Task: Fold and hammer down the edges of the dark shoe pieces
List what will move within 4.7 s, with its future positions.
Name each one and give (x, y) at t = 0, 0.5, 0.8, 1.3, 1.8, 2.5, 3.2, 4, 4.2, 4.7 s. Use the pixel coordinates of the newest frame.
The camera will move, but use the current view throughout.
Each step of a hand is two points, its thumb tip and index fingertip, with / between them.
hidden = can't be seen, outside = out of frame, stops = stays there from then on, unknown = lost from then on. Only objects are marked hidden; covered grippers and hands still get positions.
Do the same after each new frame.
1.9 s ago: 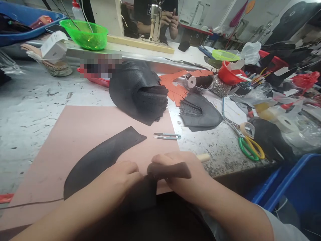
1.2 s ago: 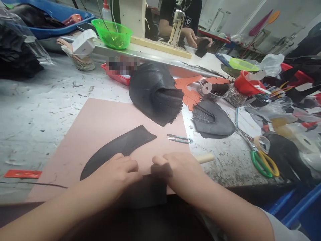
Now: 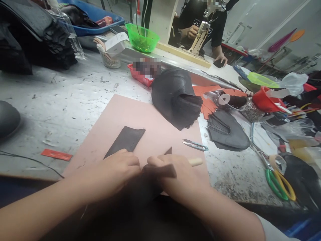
wooden-handled hammer: (165, 170) (180, 143) (171, 149) (172, 148) (160, 158) (182, 155) (177, 162) (195, 157) (183, 161) (173, 161)
dark U-shaped leather shoe piece: (138, 199) (151, 189) (151, 188) (151, 188) (147, 191) (163, 175) (161, 176) (173, 167) (175, 148) (178, 147)
thin black reinforcing tape: (43, 164) (73, 171) (75, 172) (65, 170) (50, 170) (88, 163) (79, 158) (92, 160) (88, 159) (81, 158)
left hand: (129, 173)/(147, 179) (141, 162)/(145, 167) (142, 163)/(146, 168) (139, 165)/(145, 171) (127, 166)/(138, 175) (149, 165)/(151, 172) (141, 168)/(147, 175) (147, 170)/(152, 175) (147, 170)/(153, 174) (139, 169)/(145, 177)
right hand: (160, 168)/(157, 172) (168, 148)/(164, 149) (163, 151)/(159, 151) (165, 154)/(161, 155) (157, 160)/(153, 163) (177, 155)/(173, 156) (168, 159)/(164, 162) (182, 156)/(176, 158) (177, 158)/(174, 162) (168, 162)/(165, 166)

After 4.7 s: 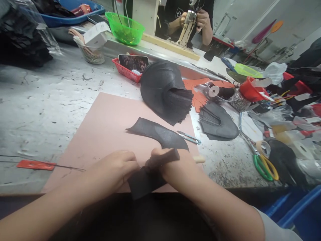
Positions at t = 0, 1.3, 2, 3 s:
wooden-handled hammer: (167, 158) (157, 163) (138, 161) (219, 150)
dark U-shaped leather shoe piece: (172, 143) (172, 143) (172, 141) (170, 152)
thin black reinforcing tape: (63, 167) (30, 171) (20, 177) (26, 180)
left hand: (132, 170)/(138, 177) (107, 175)/(111, 187) (111, 176)/(103, 183) (111, 168)/(112, 176)
right hand: (161, 159)/(158, 164) (139, 166)/(138, 169) (130, 166)/(131, 169) (190, 132)/(183, 128)

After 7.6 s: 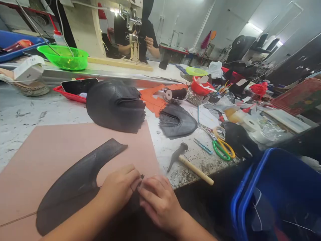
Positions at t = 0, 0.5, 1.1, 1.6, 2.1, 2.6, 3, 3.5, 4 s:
wooden-handled hammer: (186, 161) (186, 161) (186, 161) (184, 159) (168, 168) (163, 164) (154, 167) (146, 174) (143, 181)
dark U-shaped leather shoe piece: (68, 197) (69, 199) (68, 197) (66, 204) (67, 202) (69, 198) (70, 197) (67, 196) (64, 197)
thin black reinforcing tape: (35, 213) (41, 212) (25, 217) (19, 231) (29, 225) (34, 220) (32, 221) (22, 226) (12, 230)
left hand: (137, 176)/(135, 184) (137, 176)/(135, 184) (121, 186)/(128, 189) (131, 180)/(139, 179) (130, 182)/(142, 182) (129, 184)/(140, 184) (125, 185)/(132, 192) (122, 187)/(128, 195) (114, 193)/(119, 202)
right hand: (142, 200)/(137, 189) (144, 199)/(138, 189) (141, 195)/(134, 182) (187, 166)/(182, 153) (162, 168)/(158, 171) (155, 166)/(154, 170) (151, 171)/(149, 173) (144, 171)/(142, 174) (138, 178)/(136, 181)

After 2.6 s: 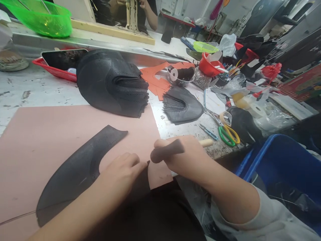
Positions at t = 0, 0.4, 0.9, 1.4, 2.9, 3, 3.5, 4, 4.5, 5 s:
wooden-handled hammer: (171, 150) (160, 154) (153, 161) (150, 168) (119, 182) (109, 191) (109, 185) (113, 162) (112, 169) (99, 180)
dark U-shaped leather shoe piece: (68, 187) (69, 187) (65, 186) (62, 187) (90, 226) (91, 228) (83, 233) (106, 214) (103, 215) (100, 220)
thin black reinforcing tape: (28, 214) (24, 215) (11, 221) (1, 227) outside outside hidden outside outside outside
left hand: (133, 170)/(145, 170) (129, 172)/(136, 178) (126, 174)/(132, 181) (118, 180)/(123, 188) (86, 201)/(101, 203) (82, 203)/(98, 206) (71, 207)/(86, 210) (89, 189)/(98, 191) (85, 193)/(92, 200) (75, 201)/(85, 207)
right hand: (161, 152)/(160, 156) (157, 157)/(154, 159) (149, 158)/(147, 160) (143, 165)/(141, 167) (121, 178)/(116, 184) (118, 181)/(113, 188) (114, 178)/(111, 182) (114, 163)/(111, 164) (112, 171)/(108, 175) (105, 181)/(99, 186)

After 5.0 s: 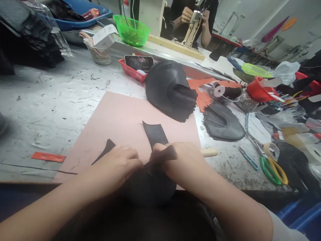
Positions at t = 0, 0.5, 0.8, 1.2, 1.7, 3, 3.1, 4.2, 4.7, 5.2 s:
wooden-handled hammer: (167, 155) (174, 149) (180, 150) (170, 163) (170, 159) (172, 159) (164, 166) (152, 170) (223, 154) (218, 156)
dark U-shaped leather shoe piece: (153, 187) (158, 179) (163, 167) (160, 172) (160, 171) (180, 138) (181, 142) (180, 143) (180, 146) (180, 146)
thin black reinforcing tape: (55, 171) (53, 165) (79, 168) (69, 165) (38, 157) (71, 164) (69, 165) (53, 169) (58, 169) (63, 169)
left hand: (137, 165)/(141, 173) (136, 165)/(143, 171) (145, 163)/(147, 171) (140, 164)/(145, 172) (132, 167)/(135, 174) (135, 170)/(144, 175) (132, 171)/(138, 179) (127, 169)/(120, 177) unknown
right hand: (162, 159)/(155, 161) (168, 152)/(162, 155) (174, 152)/(167, 153) (166, 157)/(162, 159) (165, 157)/(160, 159) (164, 157)/(163, 162) (161, 161)/(159, 165) (146, 169)/(144, 171) (230, 156)/(223, 144) (225, 146)/(218, 144)

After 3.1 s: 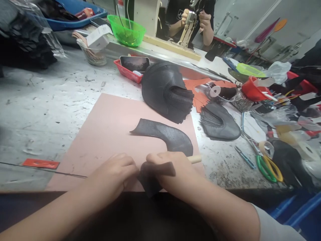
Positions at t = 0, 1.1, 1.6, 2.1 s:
wooden-handled hammer: (162, 169) (150, 173) (220, 154) (215, 156)
thin black reinforcing tape: (63, 173) (44, 178) (50, 178) (55, 178)
left hand: (129, 175)/(136, 183) (124, 174)/(117, 183) unknown
right hand: (158, 165)/(157, 168) (144, 173)/(141, 176) (227, 155)/(220, 144) (222, 147)/(215, 144)

